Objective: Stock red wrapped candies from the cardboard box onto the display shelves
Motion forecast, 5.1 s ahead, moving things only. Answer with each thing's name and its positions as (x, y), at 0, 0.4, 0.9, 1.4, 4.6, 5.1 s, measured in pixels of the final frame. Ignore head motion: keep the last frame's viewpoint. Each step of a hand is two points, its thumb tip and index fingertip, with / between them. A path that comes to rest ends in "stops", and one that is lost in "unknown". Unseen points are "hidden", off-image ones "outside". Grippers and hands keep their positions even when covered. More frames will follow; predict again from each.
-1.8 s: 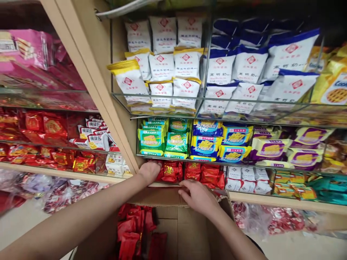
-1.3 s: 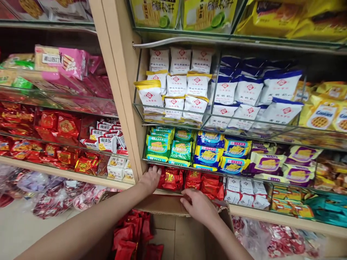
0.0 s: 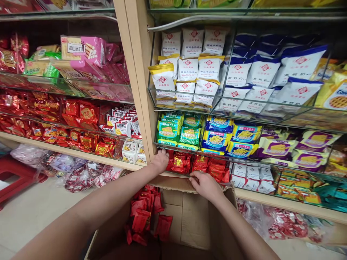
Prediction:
right hand: (192, 178)/(190, 177) (192, 177)/(190, 176) (192, 176)/(190, 175) (193, 174)/(190, 174) (159, 241)/(159, 218) (165, 235)/(162, 229)

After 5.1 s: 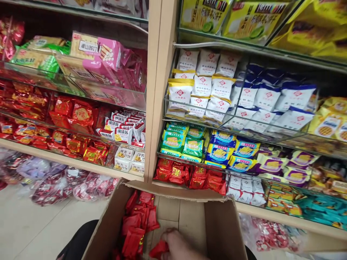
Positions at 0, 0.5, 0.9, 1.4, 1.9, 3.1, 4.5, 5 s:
red wrapped candy with gold print: (159, 250) (180, 216) (176, 216) (181, 210) (186, 180) (180, 177) hidden hidden
right hand: outside/(160, 254) (187, 223)/(188, 209) (184, 225)/(185, 216) (183, 225)/(184, 208) (190, 181)/(187, 175) (182, 180)/(182, 176) (194, 191)/(193, 196) (161, 255)/(167, 220)

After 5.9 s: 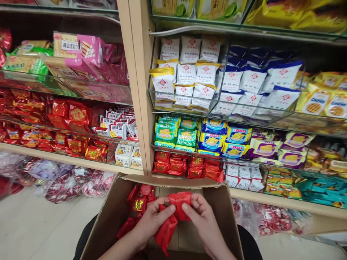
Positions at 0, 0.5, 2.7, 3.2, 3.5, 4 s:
red wrapped candy with gold print: (165, 233) (158, 233) (129, 184) (130, 184) (135, 186) (159, 201)
left hand: (175, 204)/(176, 203) (171, 203)/(173, 191) (135, 162)/(138, 162) (136, 162)/(139, 163) (146, 166)/(147, 158) (168, 173)/(167, 173)
right hand: (185, 202)/(187, 202) (187, 202)/(186, 195) (183, 162)/(182, 159) (187, 162)/(184, 160) (182, 167)/(183, 168) (170, 197)/(176, 184)

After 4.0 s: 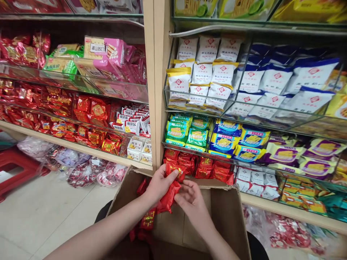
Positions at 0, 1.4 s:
red wrapped candy with gold print: (169, 196) (230, 189)
right hand: (179, 193)/(184, 182) (238, 193)/(239, 189)

